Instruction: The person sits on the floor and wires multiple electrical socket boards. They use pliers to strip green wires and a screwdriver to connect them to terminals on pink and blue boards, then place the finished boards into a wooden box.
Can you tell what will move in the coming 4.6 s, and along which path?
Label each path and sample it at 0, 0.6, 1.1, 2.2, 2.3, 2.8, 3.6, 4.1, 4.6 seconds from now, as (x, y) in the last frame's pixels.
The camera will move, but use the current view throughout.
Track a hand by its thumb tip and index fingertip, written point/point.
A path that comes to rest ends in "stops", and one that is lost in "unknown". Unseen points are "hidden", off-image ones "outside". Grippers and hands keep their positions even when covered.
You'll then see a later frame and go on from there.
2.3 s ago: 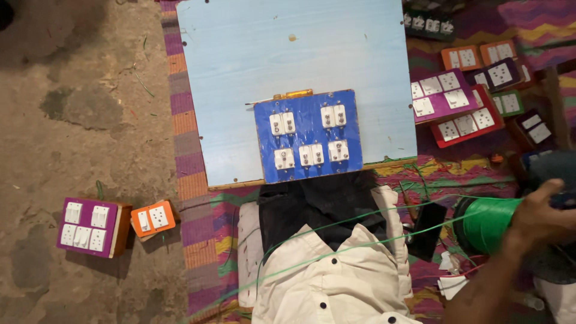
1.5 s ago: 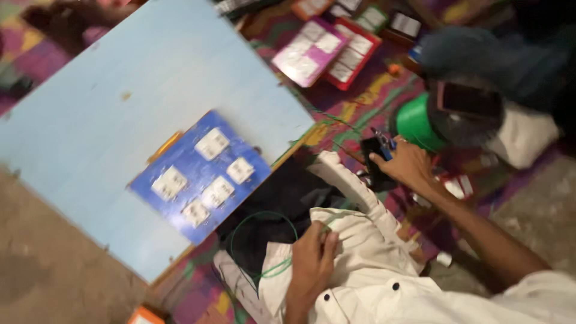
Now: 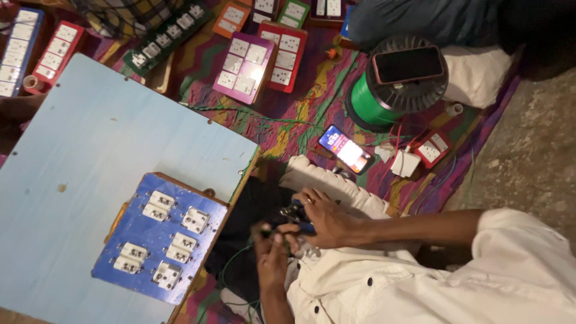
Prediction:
blue-handled wire stripper pliers: (295, 219) (290, 219) (289, 218) (257, 240) (257, 239) (266, 248) (18, 208) (57, 205) (57, 205)
length of green wire: (236, 255) (239, 257) (237, 258) outside outside outside (200, 297) (220, 268) (270, 289)
left hand: (279, 233)/(272, 226) (251, 239)/(277, 240) (272, 235)/(280, 223) (199, 272)/(194, 263) (202, 283)/(191, 275) (229, 272)/(212, 306) (97, 321)/(117, 302) (148, 256)/(142, 246) (183, 253)/(182, 246)
right hand: (296, 233)/(299, 198) (283, 229)/(290, 193) (293, 236)/(292, 196) (237, 264)/(228, 240) (242, 259)/(237, 240) (269, 279)/(247, 260) (68, 277)/(27, 265) (133, 232)/(162, 222) (136, 319)/(124, 311)

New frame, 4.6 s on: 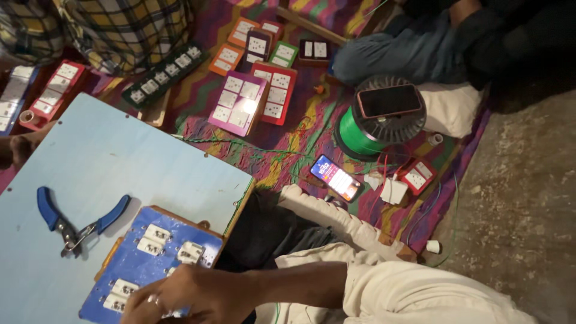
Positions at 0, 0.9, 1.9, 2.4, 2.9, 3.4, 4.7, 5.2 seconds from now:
yellow-handled screwdriver: (105, 264) (105, 264) (105, 264) (105, 264) (105, 264) (105, 264) (149, 238) (145, 237)
length of green wire: (277, 310) (247, 289) (244, 290) (237, 304) (231, 304) (211, 314) outside outside
left hand: (195, 272)/(193, 266) (157, 288)/(169, 283) (181, 287)/(200, 289) (195, 266)/(179, 256) (180, 278)/(163, 271) (94, 316)/(109, 299) (169, 228)/(156, 247) (166, 233)/(146, 252)
right hand: outside (158, 292)/(152, 293) (181, 270)/(183, 254) (198, 227)/(205, 221) (191, 204)/(211, 205) (103, 241)/(123, 228) (146, 237)/(122, 241) (148, 225)/(128, 216)

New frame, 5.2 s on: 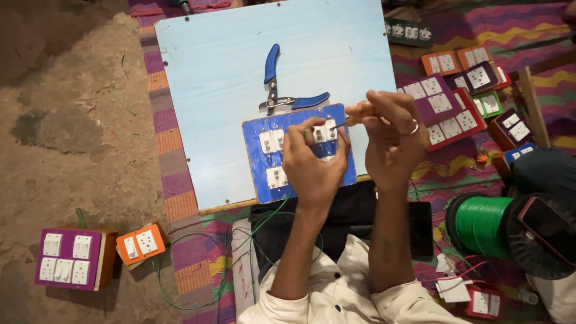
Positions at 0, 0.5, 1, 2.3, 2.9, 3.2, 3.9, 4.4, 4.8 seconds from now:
yellow-handled screwdriver: (349, 121) (334, 125) (338, 121) (338, 128) (338, 121) (335, 121) (337, 120) (347, 117) (354, 117)
left hand: (336, 131)/(315, 131) (321, 129)/(303, 139) (322, 127)/(302, 139) (316, 146)/(304, 142) (296, 156)/(297, 132) (297, 156)/(294, 130) (304, 148)/(308, 124) (311, 148)/(314, 125) (333, 135)/(329, 122)
right hand: (364, 115)/(369, 96) (329, 126)/(335, 106) (336, 121)/(349, 105) (336, 116)/(334, 106) (346, 108)/(338, 97) (348, 110)/(338, 105) (344, 112)/(335, 106) (369, 107)/(358, 96) (372, 100)/(363, 92)

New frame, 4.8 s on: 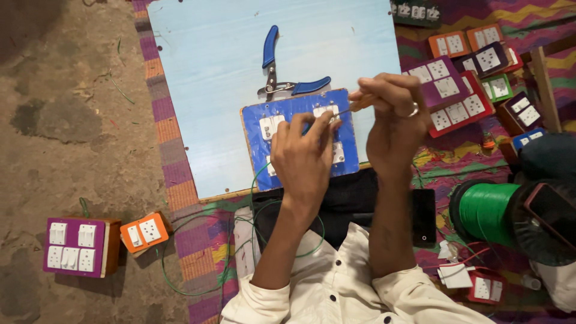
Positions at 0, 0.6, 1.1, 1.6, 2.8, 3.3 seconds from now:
yellow-handled screwdriver: (355, 107) (347, 104) (356, 103) (346, 109) (367, 91) (260, 101)
length of green wire: (255, 210) (245, 214) (240, 213) (238, 212) (241, 213) (243, 217)
left hand: (333, 126)/(329, 112) (335, 121)/(329, 111) (335, 120)/(329, 111) (334, 120)/(329, 108) (342, 118)/(324, 111) (328, 125)/(321, 112)
right hand: (374, 89)/(363, 80) (349, 107)/(354, 82) (371, 86)/(366, 78) (349, 102)/(357, 81) (357, 85)/(383, 67) (258, 68)/(246, 45)

